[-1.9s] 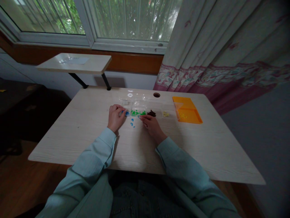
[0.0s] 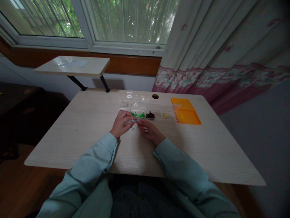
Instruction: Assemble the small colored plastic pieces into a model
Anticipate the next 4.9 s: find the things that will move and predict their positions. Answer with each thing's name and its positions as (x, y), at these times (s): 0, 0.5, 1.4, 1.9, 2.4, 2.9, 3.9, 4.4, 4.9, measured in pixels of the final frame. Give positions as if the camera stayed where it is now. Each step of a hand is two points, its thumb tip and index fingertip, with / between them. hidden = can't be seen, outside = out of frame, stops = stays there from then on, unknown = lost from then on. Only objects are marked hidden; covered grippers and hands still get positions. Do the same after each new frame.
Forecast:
small blue plastic piece: (136, 121) (133, 117) (125, 114) hidden hidden hidden hidden hidden hidden
small blue plastic piece: (133, 129) (133, 129) (133, 129) (133, 129) (133, 129) (134, 127) (138, 120) stops
left hand: (135, 121)/(136, 119) (132, 118)/(133, 116) (124, 113)/(123, 112) (123, 113)/(122, 112) (122, 113)/(122, 113) (123, 112)/(124, 112) (134, 121)/(135, 117) (135, 122)/(136, 119) (135, 122)/(136, 120)
right hand: (138, 122)/(139, 122) (139, 119)/(137, 120) (139, 119)/(136, 120) (134, 125)/(134, 124) (136, 129)/(134, 129) (135, 126)/(135, 127) (139, 121)/(140, 122) (138, 123)/(139, 123) (138, 123)/(139, 123)

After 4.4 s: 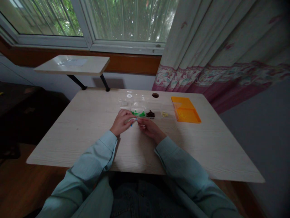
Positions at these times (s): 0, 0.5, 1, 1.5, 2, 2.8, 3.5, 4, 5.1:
small blue plastic piece: (136, 119) (136, 120) (134, 117) (126, 110) hidden hidden hidden hidden hidden
small blue plastic piece: (131, 125) (131, 125) (131, 125) (131, 125) (131, 125) (132, 125) (132, 125) (134, 123) (141, 116)
left hand: (135, 120)/(136, 117) (135, 120)/(136, 118) (133, 118)/(133, 117) (124, 111)/(125, 110) (124, 111)/(124, 111) (122, 112)/(122, 112) (124, 111)/(124, 111) (125, 111)/(125, 111) (134, 119)/(135, 116)
right hand: (138, 121)/(139, 121) (138, 121)/(139, 122) (138, 121)/(137, 121) (138, 121)/(136, 120) (136, 121)/(135, 122) (133, 127)/(132, 128) (133, 127)/(131, 129) (135, 123)/(135, 125) (142, 116)/(141, 117)

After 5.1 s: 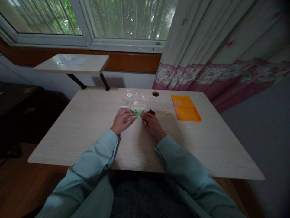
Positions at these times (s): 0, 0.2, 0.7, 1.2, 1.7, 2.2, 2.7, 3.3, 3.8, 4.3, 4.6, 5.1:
small blue plastic piece: (141, 114) (138, 116) (138, 117) (137, 117) (131, 113) (126, 111) hidden hidden hidden hidden hidden hidden
small blue plastic piece: (131, 123) (131, 123) (131, 123) (131, 123) (131, 123) (131, 123) (131, 123) (132, 123) (132, 123) (132, 123) (134, 122) (140, 115)
left hand: (135, 118)/(135, 115) (134, 118)/(135, 115) (135, 118)/(135, 116) (135, 118)/(135, 116) (131, 113)/(131, 112) (125, 110)/(125, 110) (124, 111)/(124, 110) (123, 111)/(123, 111) (124, 110)/(124, 110) (124, 110)/(124, 110) (125, 111)/(125, 110) (129, 113)/(129, 112)
right hand: (142, 115)/(142, 116) (140, 117)/(139, 117) (138, 118)/(138, 120) (138, 118)/(138, 121) (138, 117)/(138, 120) (138, 118)/(138, 120) (136, 120)/(135, 122) (133, 124)/(132, 124) (133, 124)/(132, 124) (133, 124)/(132, 125) (135, 122)/(135, 124) (141, 116)/(141, 117)

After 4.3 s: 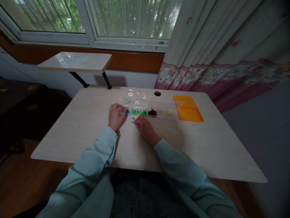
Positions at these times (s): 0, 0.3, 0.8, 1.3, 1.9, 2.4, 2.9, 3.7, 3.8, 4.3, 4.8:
small blue plastic piece: (134, 122) (136, 121) (142, 115) (147, 111) (141, 115) (140, 117) (140, 117) (136, 116) (134, 114) (126, 109) hidden
left hand: (126, 109)/(126, 109) (126, 110)/(127, 109) (131, 112)/(131, 111) (133, 114)/(134, 114) (137, 118)/(137, 115) (137, 119)/(138, 115) (137, 119)/(138, 116) (136, 117)/(136, 115) (134, 114)/(133, 113) (126, 109)/(125, 109) (125, 110)/(123, 109)
right hand: (135, 123)/(133, 124) (136, 121)/(136, 123) (143, 115)/(143, 116) (148, 112)/(148, 113) (142, 116)/(141, 117) (141, 117)/(139, 119) (140, 118)/(140, 120) (141, 116)/(141, 121) (141, 116)/(140, 120) (141, 117)/(140, 120) (137, 121)/(136, 123)

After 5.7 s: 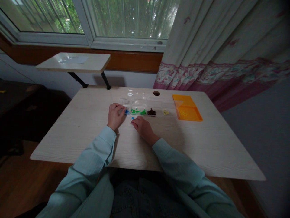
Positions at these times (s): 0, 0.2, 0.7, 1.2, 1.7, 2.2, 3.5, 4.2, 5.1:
small blue plastic piece: (131, 122) (132, 122) (133, 122) (138, 116) (144, 112) (143, 113) (138, 117) (138, 116) (126, 109)
left hand: (125, 109)/(126, 109) (126, 109)/(126, 109) (126, 109)/(127, 109) (127, 110)/(127, 109) (128, 110)/(128, 110) (133, 115)/(133, 113) (135, 118)/(137, 115) (135, 118)/(136, 116) (126, 109)/(125, 108)
right hand: (133, 123)/(131, 124) (133, 123)/(132, 124) (134, 123)/(133, 124) (139, 116)/(138, 118) (145, 113)/(144, 113) (144, 113)/(143, 114) (139, 118)/(137, 119) (139, 117)/(139, 120) (135, 120)/(134, 120)

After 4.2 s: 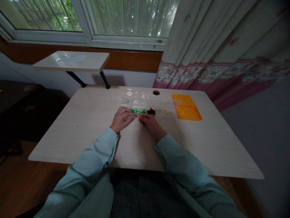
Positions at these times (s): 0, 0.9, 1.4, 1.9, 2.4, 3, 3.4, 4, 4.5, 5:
small blue plastic piece: (137, 116) (126, 109) hidden hidden hidden hidden hidden hidden hidden hidden
small blue plastic piece: (133, 118) (133, 118) (133, 119) (133, 118) (133, 118) (137, 115) (142, 111) (144, 110) (138, 115) (137, 115)
left hand: (135, 117)/(136, 115) (125, 109)/(125, 108) (124, 109)/(124, 108) (123, 109)/(124, 109) (122, 108)/(123, 108) (124, 108)/(125, 109) (128, 110)/(129, 110) (132, 114)/(133, 113) (136, 118)/(137, 114) (135, 117)/(137, 114)
right hand: (138, 117)/(138, 120) (135, 120)/(134, 120) (133, 120)/(133, 121) (134, 120)/(134, 121) (135, 120)/(133, 123) (138, 116)/(138, 117) (144, 112)/(143, 113) (146, 111)/(145, 112) (139, 116)/(138, 118) (138, 116)/(138, 119)

